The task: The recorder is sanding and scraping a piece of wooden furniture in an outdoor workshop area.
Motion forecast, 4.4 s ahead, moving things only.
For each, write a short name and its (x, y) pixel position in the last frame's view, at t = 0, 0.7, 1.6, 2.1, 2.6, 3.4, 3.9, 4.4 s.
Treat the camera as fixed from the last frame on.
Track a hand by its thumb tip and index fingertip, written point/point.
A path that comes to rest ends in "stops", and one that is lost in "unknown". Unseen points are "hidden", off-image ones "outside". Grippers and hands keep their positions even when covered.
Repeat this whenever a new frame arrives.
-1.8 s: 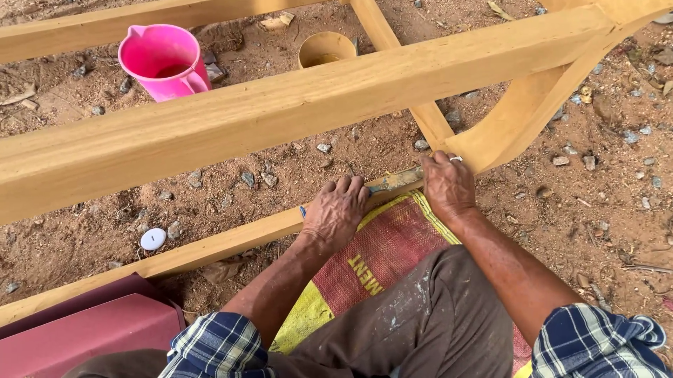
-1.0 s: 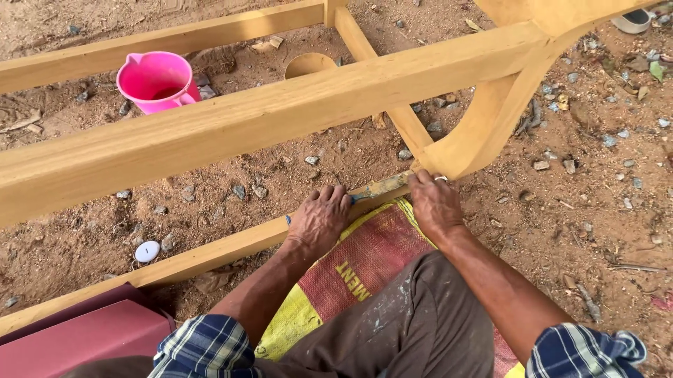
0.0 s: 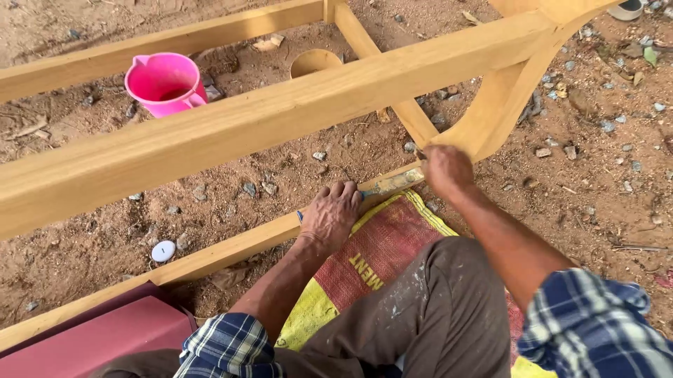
chisel with wooden handle: (364, 194) (348, 204) (377, 248) stops
small blue and black scraper with white edge: (422, 155) (438, 172) (398, 169) (397, 170) (395, 170) (394, 171) (395, 180) (386, 170)
left hand: (353, 207)/(349, 197) (340, 211)/(334, 212) (381, 250)/(374, 248) (387, 249)/(378, 247) (387, 249)/(379, 243) (384, 246)/(380, 245) stops
right hand: (435, 157)/(439, 157) (435, 164)/(447, 152) (396, 166)/(411, 144) (397, 166)/(413, 145) (396, 168)/(411, 146) (395, 168)/(404, 148) (394, 175)/(408, 153) (388, 168)/(400, 149)

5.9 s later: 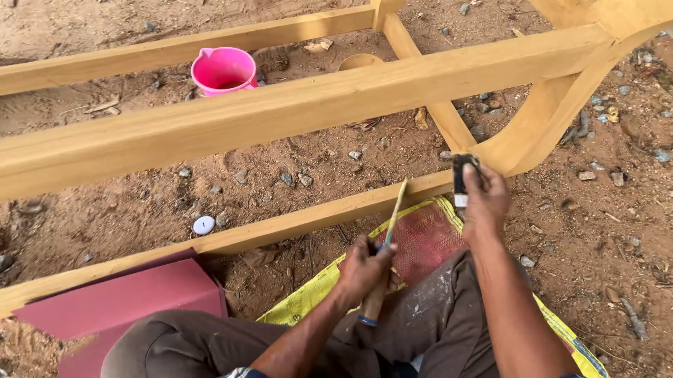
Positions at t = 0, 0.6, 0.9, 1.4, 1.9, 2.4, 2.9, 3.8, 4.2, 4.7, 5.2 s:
small blue and black scraper with white edge: (465, 178) (401, 204) (389, 218) (395, 186) (443, 168) (385, 187) (394, 177) (393, 189) (394, 183) (406, 184) (403, 180)
left hand: (392, 243)/(380, 249) (382, 243)/(389, 252) (383, 242)/(388, 250) (385, 243)/(389, 255) (386, 247)/(389, 259) (393, 245)/(388, 252) stops
right hand: (469, 169)/(476, 165) (400, 211)/(399, 203) (388, 226)/(385, 215) (389, 193)/(390, 187) (435, 168)/(439, 161) (387, 198)/(388, 184) (393, 180)/(395, 176) (393, 195)/(394, 190) (392, 185)/(392, 179) (387, 184)/(392, 179) (388, 184)/(389, 184)

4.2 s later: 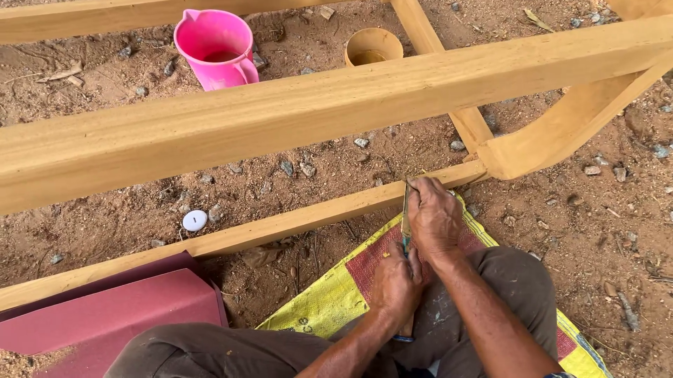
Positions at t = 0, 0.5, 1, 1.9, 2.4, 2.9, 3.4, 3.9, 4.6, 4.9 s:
small blue and black scraper with white edge: (414, 186) (424, 185) (421, 181) (446, 165) (410, 195) (416, 192) (426, 172) (417, 200) (420, 174) (455, 202)
left hand: (415, 251)/(404, 255) (413, 255)/(405, 258) (413, 252)/(409, 260) (411, 256)/(410, 269) (413, 254)/(405, 263) (416, 254)/(409, 259) (411, 255)/(403, 260) (416, 256)/(409, 265) (417, 257)/(407, 262) (414, 254)/(413, 265)
right hand: (412, 187)/(412, 182) (403, 184)/(408, 179) (405, 186)/(404, 184) (442, 164)/(445, 156) (412, 206)/(410, 194) (415, 190)/(415, 191) (432, 177)/(430, 179) (421, 210)/(419, 204) (422, 177)/(422, 173) (453, 198)/(456, 184)

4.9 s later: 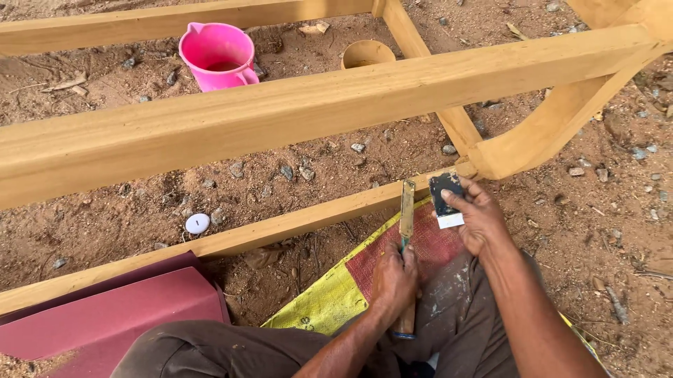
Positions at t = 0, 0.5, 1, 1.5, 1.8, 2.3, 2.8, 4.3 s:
chisel with wooden handle: (404, 250) (401, 251) (405, 252) (405, 249) (404, 247) (405, 248) (402, 246) (385, 252)
small blue and black scraper with white edge: (447, 198) (443, 206) (438, 202) (418, 200) (412, 198) (412, 190) (408, 183) (429, 175)
left hand: (411, 248)/(409, 258) (408, 249)/(405, 261) (412, 252)/(413, 261) (410, 246)/(406, 254) (420, 253)/(406, 248) (410, 248)/(405, 250) (406, 249)/(403, 250) (388, 250)/(387, 265)
right hand: (445, 194)/(448, 181) (440, 206)/(441, 192) (431, 203)/(432, 192) (418, 204)/(415, 191) (413, 207)/(411, 186) (413, 201)/(413, 185) (407, 192)/(411, 184) (417, 182)/(425, 173)

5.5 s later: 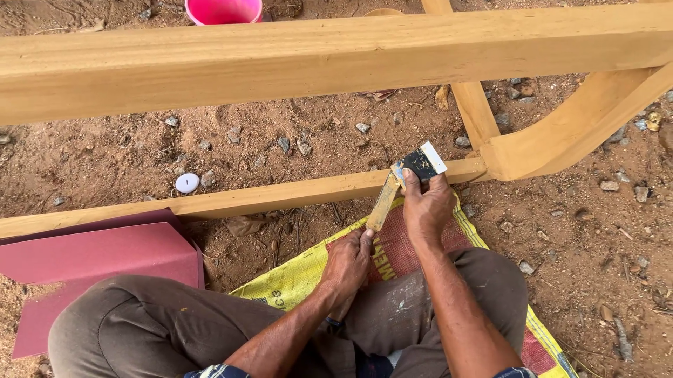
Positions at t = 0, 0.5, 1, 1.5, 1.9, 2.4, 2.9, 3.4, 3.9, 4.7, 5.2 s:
small blue and black scraper with white edge: (419, 166) (415, 177) (420, 190) (417, 175) (419, 176) (412, 170) (407, 168) (425, 166) (409, 204) (407, 257) (407, 257)
left hand: (369, 230)/(370, 250) (369, 232)/(367, 251) (370, 232)/(369, 254) (370, 234)/(368, 250) (372, 234)/(368, 250) (371, 232)/(368, 251) (371, 235)/(367, 252) (369, 233)/(367, 251) (367, 233)/(361, 243) (381, 245)/(371, 247) (377, 245)/(365, 244)
right hand: (406, 171)/(413, 167) (403, 179)/(407, 177) (405, 193)/(409, 187) (406, 180)/(414, 175) (410, 177)/(416, 173) (403, 174)/(406, 173) (402, 182)/(423, 188) (408, 171)/(416, 165) (392, 220)/(397, 208) (436, 208)/(432, 196) (424, 220)/(437, 177)

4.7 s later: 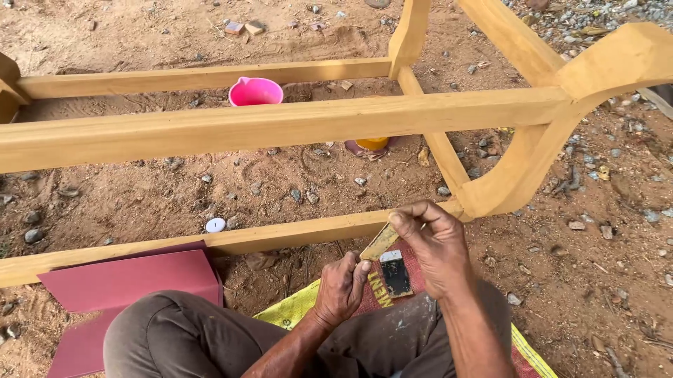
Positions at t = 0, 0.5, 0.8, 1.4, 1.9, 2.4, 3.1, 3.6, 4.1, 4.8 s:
small blue and black scraper with white edge: (395, 274) (395, 274) (395, 274) (395, 274) (386, 271) (412, 208) (390, 196) (387, 198) (384, 197) (387, 202)
left hand: (368, 261)/(361, 265) (364, 260)/(353, 257) (371, 267)/(356, 266) (365, 261)/(353, 267) (353, 254)/(351, 270) (358, 255)/(359, 266) (365, 255)/(365, 264) stops
right hand: (400, 222)/(398, 213) (394, 231)/(403, 201) (401, 224)/(403, 199) (419, 202)/(409, 204) (386, 281)/(408, 246) (419, 208)/(425, 208) (384, 208)/(386, 204) (383, 205)/(386, 202) (381, 206)/(386, 206) (380, 214)/(383, 213)

